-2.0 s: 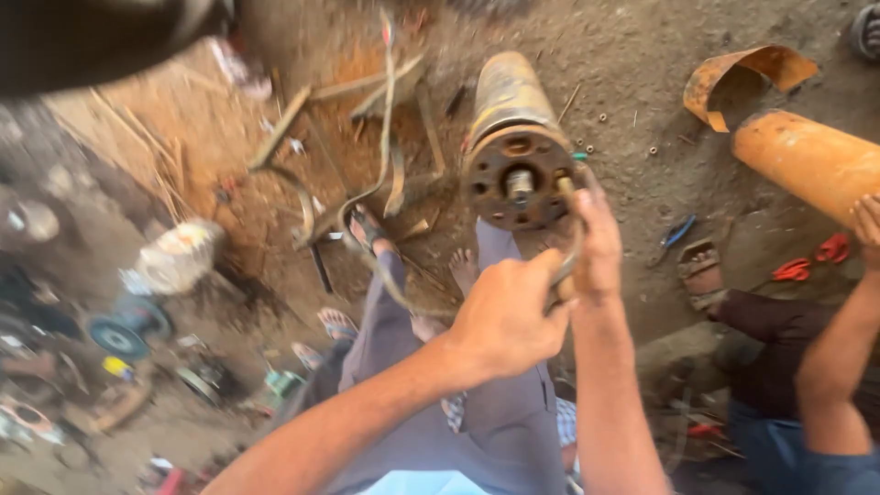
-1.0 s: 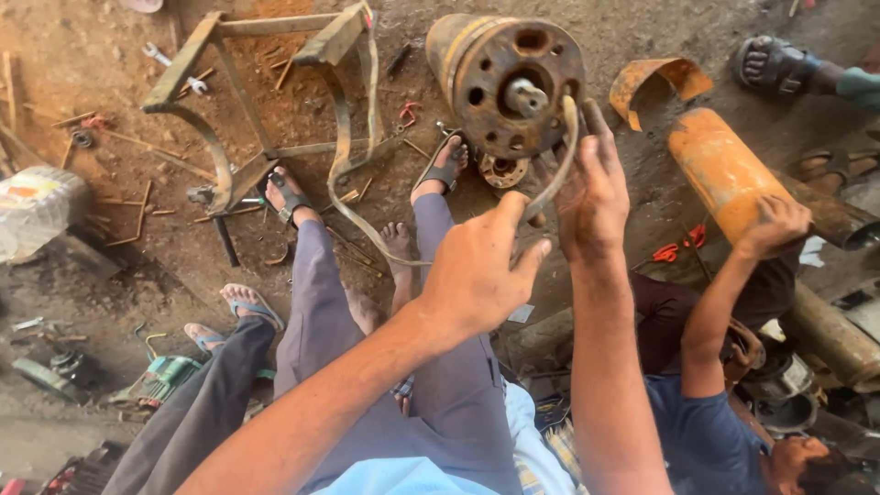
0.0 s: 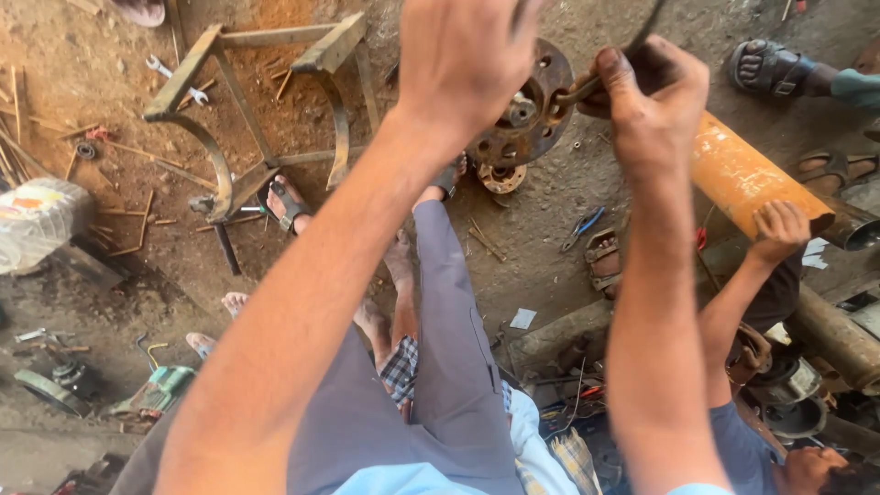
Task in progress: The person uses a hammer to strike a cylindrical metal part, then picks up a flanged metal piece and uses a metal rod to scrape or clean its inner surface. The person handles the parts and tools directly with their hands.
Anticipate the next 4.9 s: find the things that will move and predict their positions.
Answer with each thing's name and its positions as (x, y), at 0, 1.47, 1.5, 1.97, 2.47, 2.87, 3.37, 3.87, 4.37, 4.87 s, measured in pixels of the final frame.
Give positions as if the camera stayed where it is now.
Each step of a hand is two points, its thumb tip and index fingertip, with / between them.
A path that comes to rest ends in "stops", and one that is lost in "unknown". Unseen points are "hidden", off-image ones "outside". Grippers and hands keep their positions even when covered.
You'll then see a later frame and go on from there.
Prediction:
cylindrical motor with rusty flanged end plate: (520, 96) (558, 94) (559, 94) (561, 78) (568, 75) (552, 95) (549, 83) (547, 73) (523, 74) (505, 68)
grey motor power cable: (641, 39) (755, 117) (756, 123) (789, 96) (700, 32) outside (656, 76) (704, 80) (641, 62) (641, 62)
left hand: (539, 5)/(514, 5) (477, 67)/(468, 34) (477, 67)/(468, 34) (486, 67)/(466, 34) (486, 67)/(474, 38) (477, 68)/(473, 41) (478, 64)/(467, 35) (479, 55)/(466, 33) (492, 47)/(485, 12) (463, 93)/(453, 57)
right hand: (605, 54)/(601, 66) (568, 142)/(598, 128) (565, 146)/(595, 139) (577, 160)/(598, 159) (688, 40)/(673, 30) (546, 30)/(518, 63) (620, 19)/(600, 52) (637, 121)/(619, 111) (595, 115)/(574, 92) (622, 82)/(591, 63)

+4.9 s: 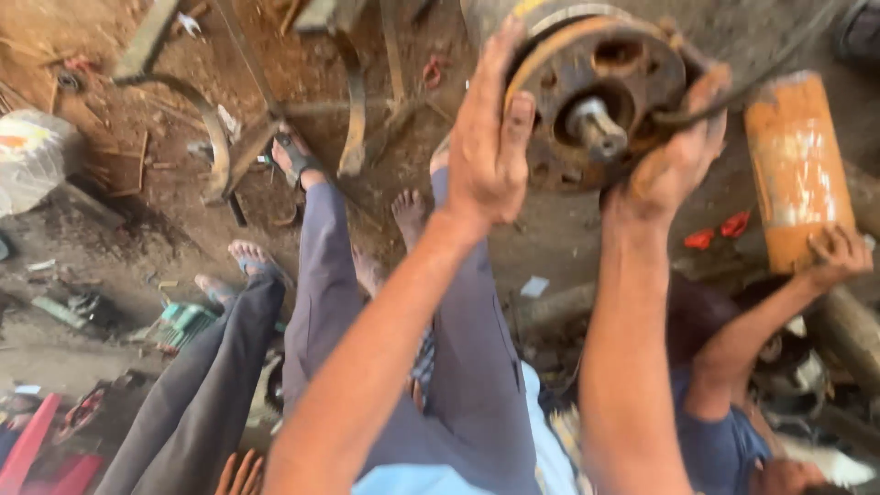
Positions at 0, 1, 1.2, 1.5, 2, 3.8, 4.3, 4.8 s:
cylindrical motor with rusty flanged end plate: (584, 89) (569, 94) (567, 93) (562, 87) (553, 93) hidden hidden hidden
left hand: (514, 92)/(502, 32) (531, 76)/(517, 3) (536, 39)/outside (546, 30)/outside (523, 45)/(512, 15) unknown
right hand: (723, 86)/(684, 51) (699, 78)/(644, 32) (686, 74)/(639, 32) (671, 73)/(626, 31) (632, 80)/(599, 41) (562, 182)/(546, 175) (492, 196)/(479, 196) (397, 193)/(390, 187)

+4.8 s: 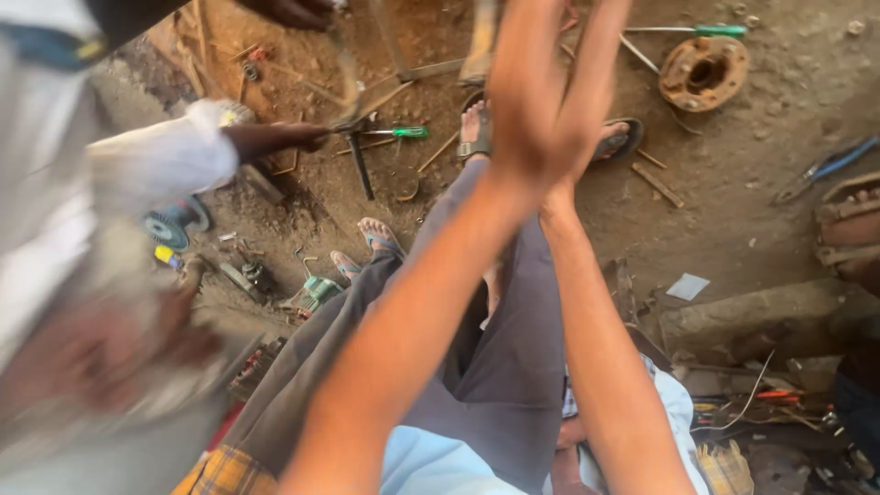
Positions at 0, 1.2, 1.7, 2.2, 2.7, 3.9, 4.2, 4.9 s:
heavy hammer with dark handle: hidden (250, 141) (277, 211) (683, 217) (714, 115) (660, 156) (689, 145) (702, 47)
left hand: (624, 33)/outside (311, 152)/(286, 165) (361, 257)/(372, 275) (574, 226)/(564, 205) outside outside outside outside
right hand: (528, 118)/(518, 117) (396, 139)/(411, 134) (330, 232)/(331, 169) (699, 194)/(671, 204) (673, 110)/(675, 120) (620, 143)/(626, 142) (658, 108)/(655, 124) (655, 58)/(664, 70)

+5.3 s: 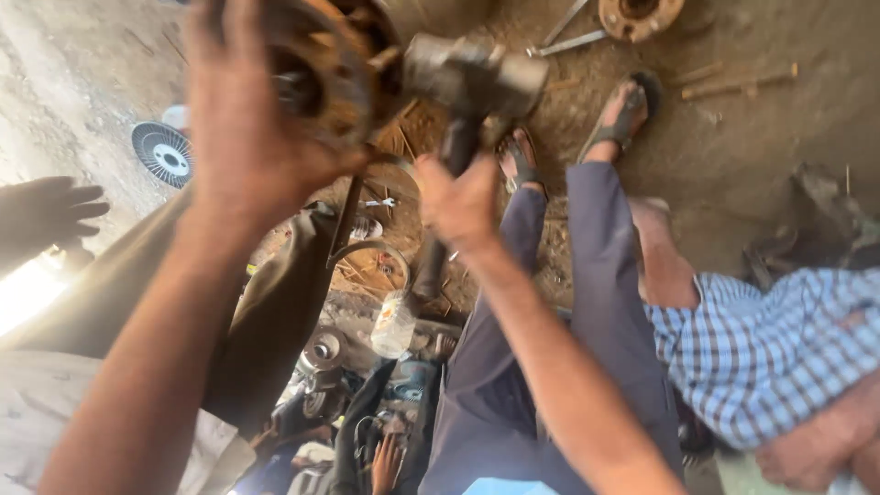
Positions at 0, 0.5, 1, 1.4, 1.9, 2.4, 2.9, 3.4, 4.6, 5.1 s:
cylindrical motor with rusty flanged end plate: (337, 62) (346, 49) (343, 50) (341, 41) (354, 50) (386, 36) (406, 22) hidden outside outside
heavy hammer with dark handle: (461, 131) (489, 160) (497, 124) (519, 166) (508, 75) (680, 164) (620, 171) (520, 69) (540, 276) outside
left hand: (363, 153)/outside (351, 152)/outside (363, 156)/outside (364, 155)/outside (377, 151)/outside (369, 114)/outside (380, 106)/outside unknown
right hand: (425, 147)/(444, 150) (502, 164)/(489, 146) (511, 126)/(487, 101) (517, 166)/(495, 150) (535, 114)/(524, 59) (680, 184)/(701, 167) (609, 188)/(613, 195) (498, 112)/(531, 73) (467, 256)/(476, 152) (602, 42)/(629, 58)

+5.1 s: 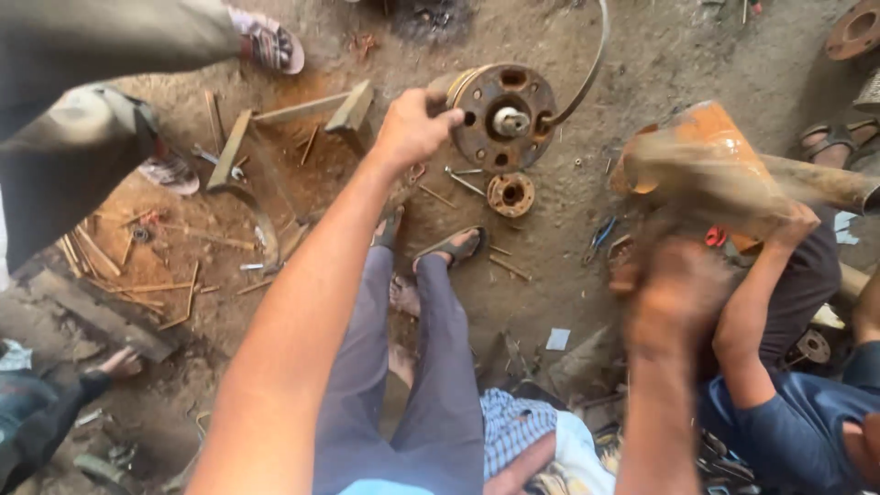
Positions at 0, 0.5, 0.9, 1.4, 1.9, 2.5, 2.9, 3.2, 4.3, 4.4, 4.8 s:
heavy hammer with dark handle: (694, 213) (552, 224) (784, 341) (556, 226) (632, 224) (820, 219) (767, 94) (722, 81) (669, 1) (816, 14) (601, 11)
left hand: (462, 112)/(446, 96) (474, 102)/(435, 64) (474, 104)/(444, 71) (478, 103)/(437, 68) (479, 103)/(447, 78) (479, 100)/(445, 82) (475, 100)/(457, 96) (470, 107)/(458, 104) (469, 111)/(457, 104) (473, 112)/(459, 104) (476, 114)/(464, 108)
right hand: (682, 255)/(649, 258) (545, 234)/(544, 234) (867, 373)/(814, 335) (566, 231)/(552, 248) (772, 342)/(750, 327) (668, 245)/(687, 239) (630, 202)/(635, 218) (632, 175)/(654, 202) (691, 124)/(668, 144) (737, 132)/(691, 139) (646, 110)/(634, 149)

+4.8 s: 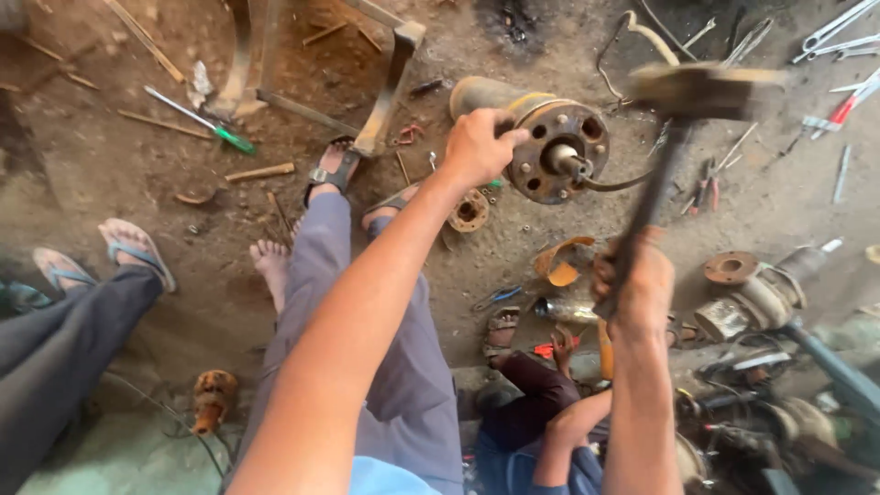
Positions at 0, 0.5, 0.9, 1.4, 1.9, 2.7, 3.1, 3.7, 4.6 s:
heavy hammer with dark handle: (677, 138) (622, 156) (815, 288) (760, 279) (673, 168) (629, 252) (538, 238) (663, 453) (725, 483)
left hand: (525, 135)/(514, 123) (529, 135)/(511, 124) (532, 133)/(516, 119) (531, 135)/(516, 122) (533, 132)/(512, 113) (535, 130)/(516, 101) (532, 134)/(517, 109) stops
right hand: (652, 232)/(621, 253) (614, 228)/(599, 259) (757, 288)/(705, 266) (743, 296)/(695, 297) (655, 250)/(637, 268) (566, 330)/(546, 328) (510, 292)/(503, 299) (555, 383)/(548, 346) (644, 395)/(655, 395)

